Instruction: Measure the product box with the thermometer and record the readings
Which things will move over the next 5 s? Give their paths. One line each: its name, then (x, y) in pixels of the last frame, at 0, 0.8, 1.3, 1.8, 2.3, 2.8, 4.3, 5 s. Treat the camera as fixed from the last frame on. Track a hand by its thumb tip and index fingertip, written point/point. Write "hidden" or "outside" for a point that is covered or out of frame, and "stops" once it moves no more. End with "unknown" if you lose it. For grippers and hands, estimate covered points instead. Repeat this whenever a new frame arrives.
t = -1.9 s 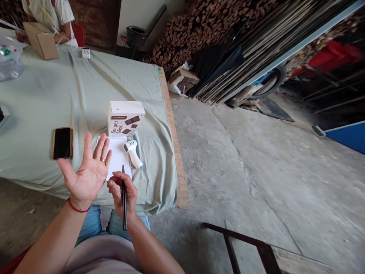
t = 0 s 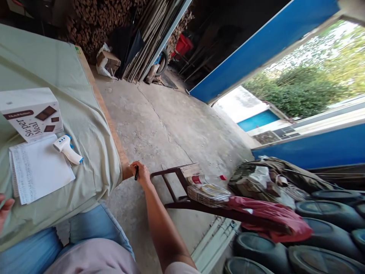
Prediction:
black pen: (136, 173) (143, 171) (142, 173) (138, 197) (131, 183) (137, 180) (141, 175) (139, 166)
pale green tablecloth: (43, 99) (43, 99) (51, 101) (60, 100) (58, 103) (58, 103) (55, 100) (46, 98)
right hand: (130, 167)/(130, 168) (133, 164)/(132, 168) (135, 162)/(135, 168) (134, 184)/(130, 186) (132, 170)/(128, 174) (138, 170)/(134, 174) (137, 165)/(136, 169) (126, 160)/(125, 165)

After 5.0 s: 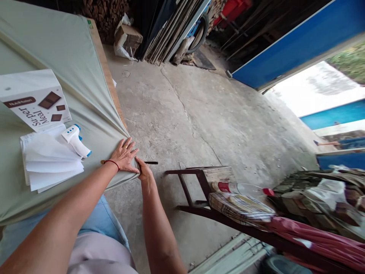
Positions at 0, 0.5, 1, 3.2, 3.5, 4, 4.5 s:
black pen: (148, 162) (148, 165) (149, 168) (79, 147) (59, 127) (54, 125) (52, 125)
white and blue infrared thermometer: (76, 142) (76, 142) (76, 142) (65, 135) (32, 111) (31, 111) (29, 112)
white Super Meal product box: (38, 100) (38, 100) (38, 100) hidden (34, 114) stops
pale green tablecloth: (43, 80) (28, 78) outside stops
left hand: (138, 171)/(139, 150) (139, 176)/(138, 160) (116, 187)/(118, 169) unknown
right hand: (134, 154)/(132, 159) (135, 153)/(133, 156) (144, 156)/(144, 159) (69, 140)/(79, 140) (39, 115)/(57, 120) (33, 113)/(54, 118) (31, 112)/(52, 119)

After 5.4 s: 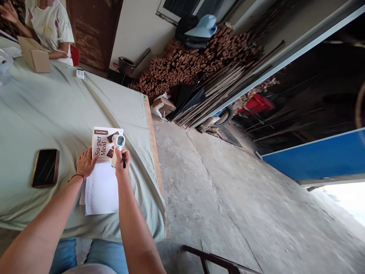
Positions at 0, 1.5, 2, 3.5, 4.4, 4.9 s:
black pen: (124, 160) (113, 173) stops
white and blue infrared thermometer: (118, 148) (132, 177) stops
left hand: (96, 155)/(92, 146) (94, 173)/(95, 165) stops
right hand: (117, 148)/(122, 154) (103, 168)/(103, 170) stops

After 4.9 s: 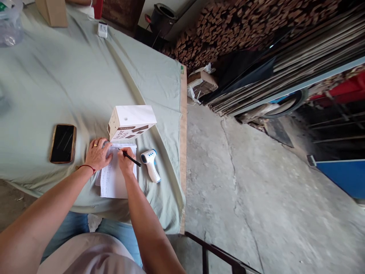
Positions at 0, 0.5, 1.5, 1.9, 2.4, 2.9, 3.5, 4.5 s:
black pen: (130, 158) (130, 158) (159, 169) (136, 166) (135, 163) (139, 163) (145, 169) (129, 157)
white and blue infrared thermometer: (151, 164) (151, 164) (150, 150) (126, 150) (125, 148) (127, 148) (141, 154) (144, 161)
white Super Meal product box: (131, 123) (131, 123) (126, 122) (124, 121) (124, 121) (125, 121) (127, 124) (130, 124)
right hand: (122, 151)/(121, 153) (122, 150)/(121, 153) (148, 153)/(150, 154) (125, 153)/(130, 154) (125, 150)/(130, 153) (128, 150)/(132, 153) (141, 155)/(143, 150) (119, 152)/(117, 154)

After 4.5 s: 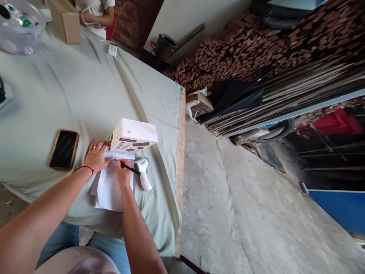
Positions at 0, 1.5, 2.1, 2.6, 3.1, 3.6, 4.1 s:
black pen: (129, 167) (127, 167) (130, 168) (128, 167) (129, 167) (144, 180) (155, 183)
white and blue infrared thermometer: (143, 173) (143, 173) (143, 173) (143, 173) (143, 173) (141, 167) (148, 160)
left hand: (109, 158)/(109, 150) (109, 158)/(109, 150) (109, 158)/(109, 150) (110, 158)/(109, 150) (109, 158)/(109, 150) (110, 154)/(108, 146) (114, 143)/(113, 131)
right hand: (119, 161)/(117, 163) (119, 161)/(118, 163) (121, 161)/(120, 163) (119, 162)/(119, 163) (121, 160)/(120, 163) (138, 169)/(141, 168) (146, 167)/(149, 166)

